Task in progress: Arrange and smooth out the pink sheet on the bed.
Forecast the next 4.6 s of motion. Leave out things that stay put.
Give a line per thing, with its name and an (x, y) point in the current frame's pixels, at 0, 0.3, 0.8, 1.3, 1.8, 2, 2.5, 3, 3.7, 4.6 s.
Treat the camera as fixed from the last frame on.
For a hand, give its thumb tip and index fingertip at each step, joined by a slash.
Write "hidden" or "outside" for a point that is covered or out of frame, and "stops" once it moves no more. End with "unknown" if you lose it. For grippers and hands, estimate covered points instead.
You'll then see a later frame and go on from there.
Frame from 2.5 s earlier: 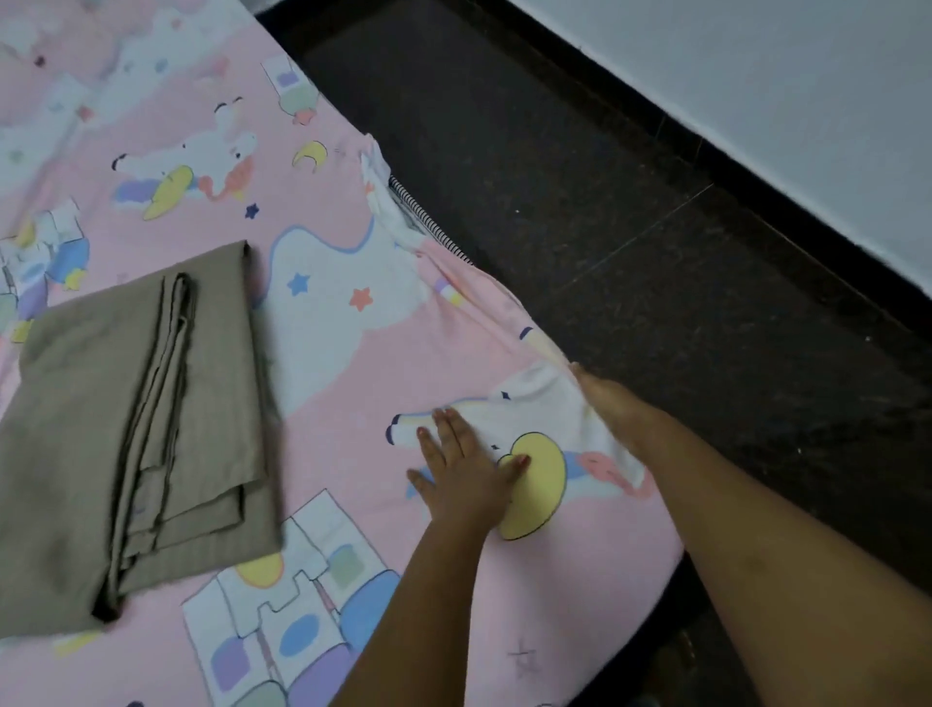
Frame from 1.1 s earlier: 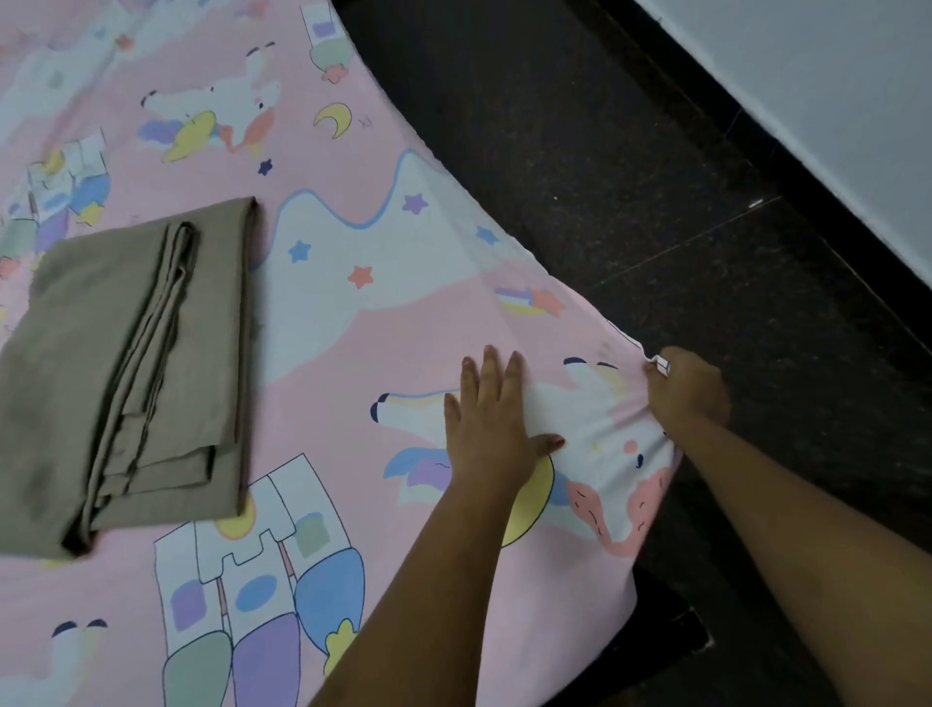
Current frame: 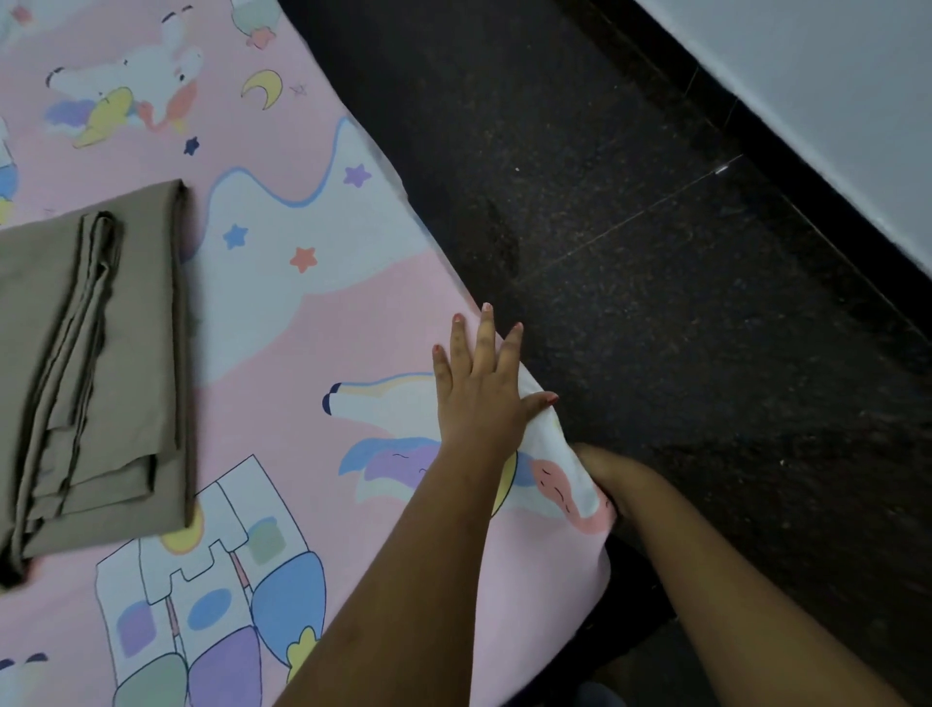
pink unicorn-print sheet: (291, 343) (295, 345) (298, 347) (303, 390) (277, 463) (258, 475) (220, 501) (217, 518) (252, 501) (227, 307)
left hand: (555, 384)/(515, 311) (563, 383)/(526, 314) (599, 410)/(591, 360) (583, 408)/(599, 369) (519, 511)/(508, 461) (518, 530)/(506, 470) (457, 594)/(437, 524) (461, 597)/(437, 524) (515, 558)/(476, 488) (458, 358)/(411, 333)
right hand: (536, 459)/(543, 472) (563, 445)/(570, 435) (573, 438)/(571, 435) (601, 458)/(612, 445) (575, 469)/(582, 502) (595, 490)/(576, 471) (602, 502)/(644, 470) (607, 490)/(619, 497) (621, 545)/(615, 525) (489, 362)/(502, 373)

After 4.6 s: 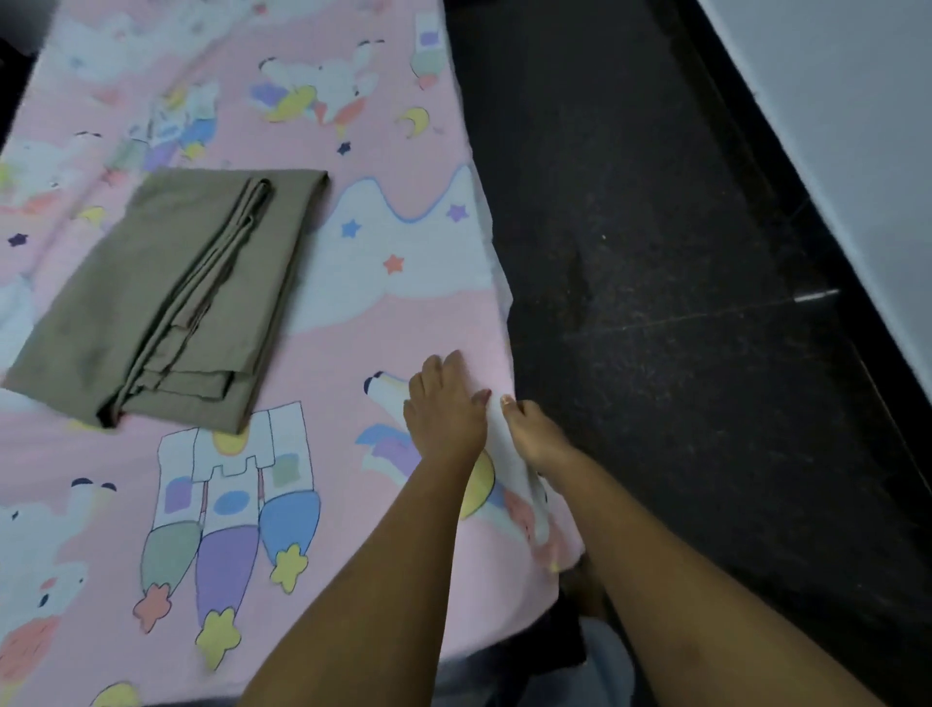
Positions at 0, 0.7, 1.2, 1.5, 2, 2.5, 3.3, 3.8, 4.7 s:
pink unicorn-print sheet: (328, 284) (323, 198) (327, 177) (323, 130) (296, 81) (279, 71) (291, 27) outside outside
left hand: (481, 382)/(452, 350) (500, 293)/(470, 259) (483, 223)/(459, 186) (485, 190)/(463, 153) (450, 86)/(426, 67) (421, 41)/(401, 25) outside outside outside
right hand: (503, 395)/(513, 408) (506, 359)/(511, 384) (467, 207)/(463, 235) (498, 191)/(502, 221) (443, 97)/(439, 131) (491, 86)/(496, 87) (447, 10)/(449, 26) (446, 0)/(450, 8) outside

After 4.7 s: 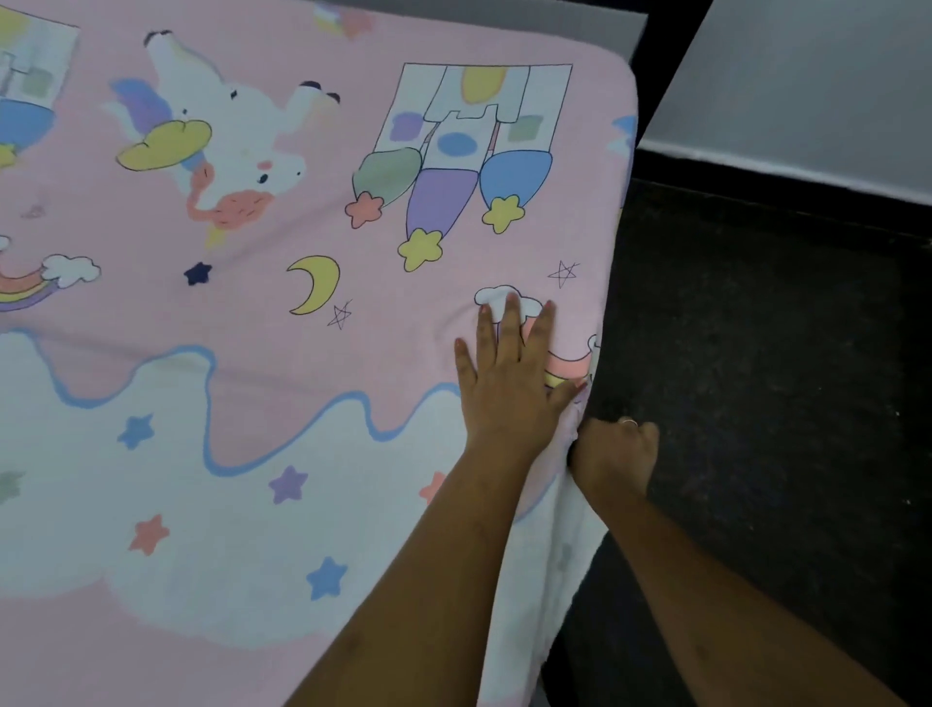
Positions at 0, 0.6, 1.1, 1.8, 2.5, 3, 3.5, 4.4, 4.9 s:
pink unicorn-print sheet: (277, 372) (286, 330) (322, 279) (366, 240) (381, 214) (396, 189) (363, 234) (110, 658) outside
left hand: (582, 369)/(542, 294) (596, 343)/(556, 263) (610, 255)/(588, 184) (649, 188)/(617, 112) (630, 167)/(623, 96) (625, 177)/(622, 106) (628, 177)/(618, 110) outside/(264, 650) outside
right hand: (583, 429)/(584, 443) (585, 299)/(558, 310) (603, 276)/(594, 286) (630, 190)/(623, 206) (609, 175)/(574, 203) unknown

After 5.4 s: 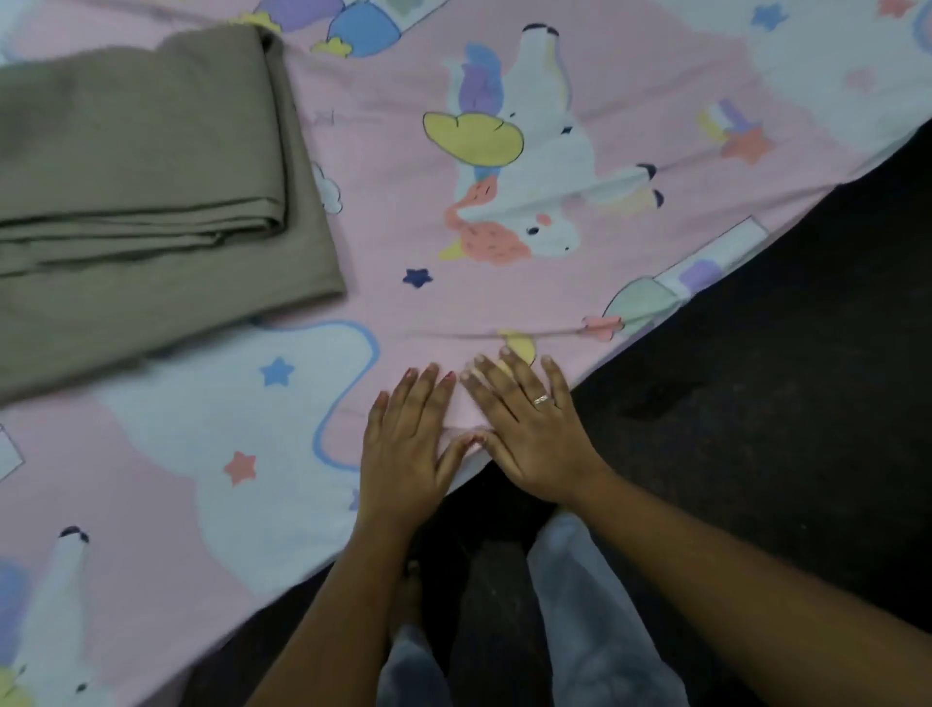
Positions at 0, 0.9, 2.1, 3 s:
pink unicorn-print sheet: (386, 248) (258, 373) (69, 498) outside
left hand: (466, 427)/(444, 379) (321, 575)/(336, 549) (178, 681)/(163, 661) outside
right hand: (478, 429)/(471, 372) (423, 539)/(391, 525) (251, 600)/(244, 585) outside/(160, 670)

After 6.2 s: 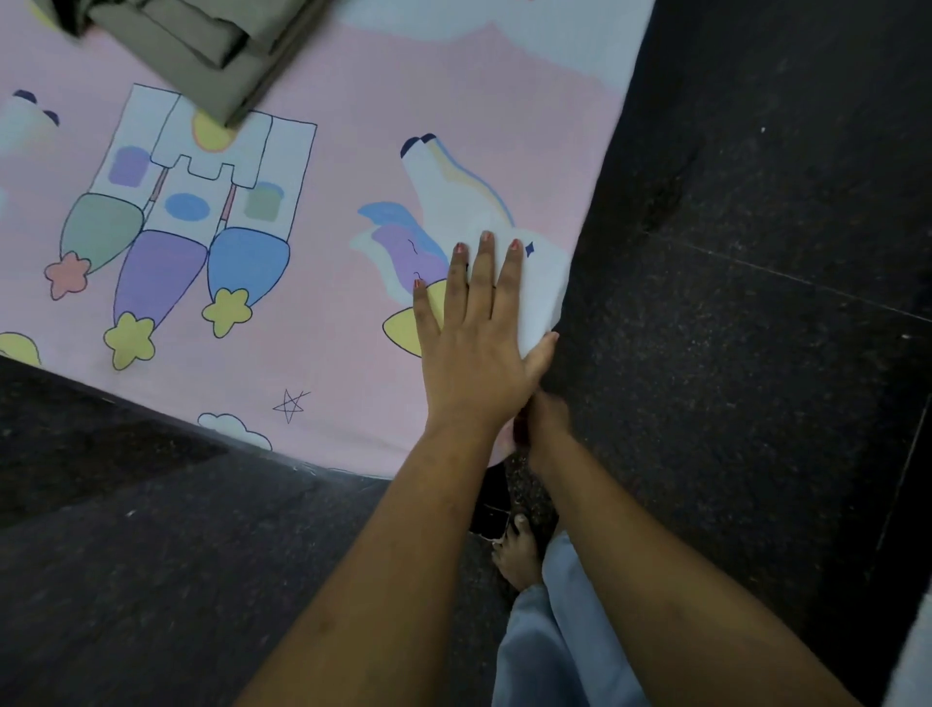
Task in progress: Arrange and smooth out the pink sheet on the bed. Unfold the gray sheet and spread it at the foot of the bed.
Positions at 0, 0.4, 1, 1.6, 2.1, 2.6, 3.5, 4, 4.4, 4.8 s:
pink unicorn-print sheet: (320, 204) (320, 213) (317, 165) outside stops
gray sheet: (197, 36) (197, 36) (197, 36) (197, 36) outside outside hidden hidden hidden hidden
left hand: (545, 328)/(505, 247) (540, 330)/(507, 248) (554, 295)/(494, 230) (180, 108)/(167, 114) outside outside/(37, 16) outside outside outside unknown
right hand: (518, 385)/(507, 390) (495, 371)/(483, 356) (565, 322)/(569, 327) (405, 35)/(416, 17) outside outside outside outside outside unknown

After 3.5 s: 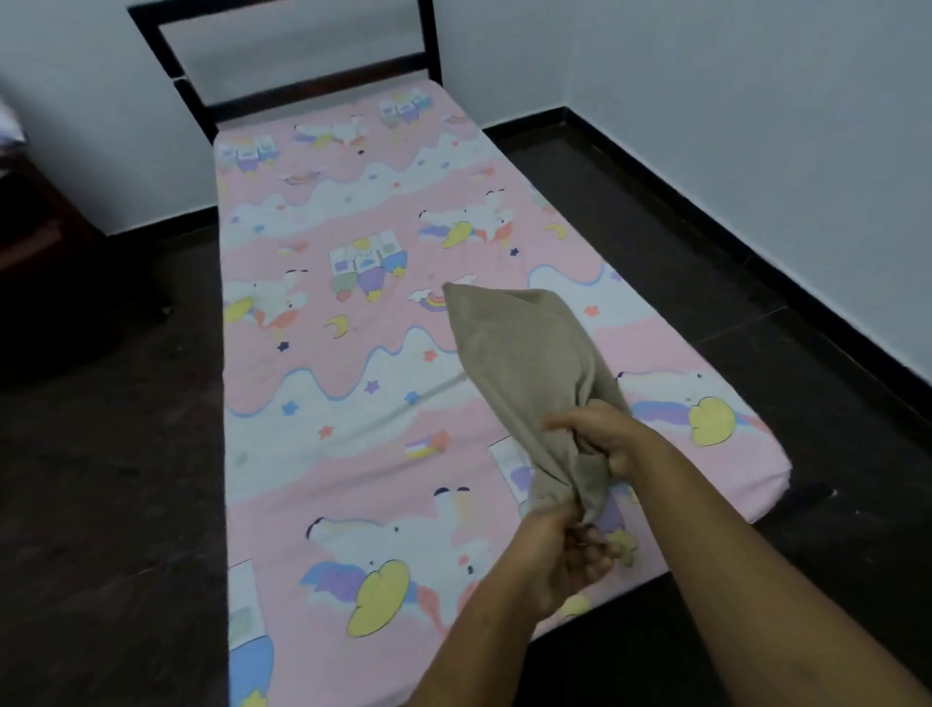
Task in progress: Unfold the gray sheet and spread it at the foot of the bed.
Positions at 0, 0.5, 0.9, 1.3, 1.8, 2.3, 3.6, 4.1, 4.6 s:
gray sheet: (542, 386) (375, 458) (330, 602) outside outside outside outside outside outside
left hand: (583, 497)/(601, 520) (304, 446)/(323, 480) (327, 578)/(329, 582) (194, 613)/(236, 602) outside outside outside outside outside
right hand: (540, 426)/(545, 433) (348, 505)/(333, 469) (331, 677)/(318, 617) outside outside (48, 278)/(56, 247) outside (85, 101)/outside (87, 32)/outside

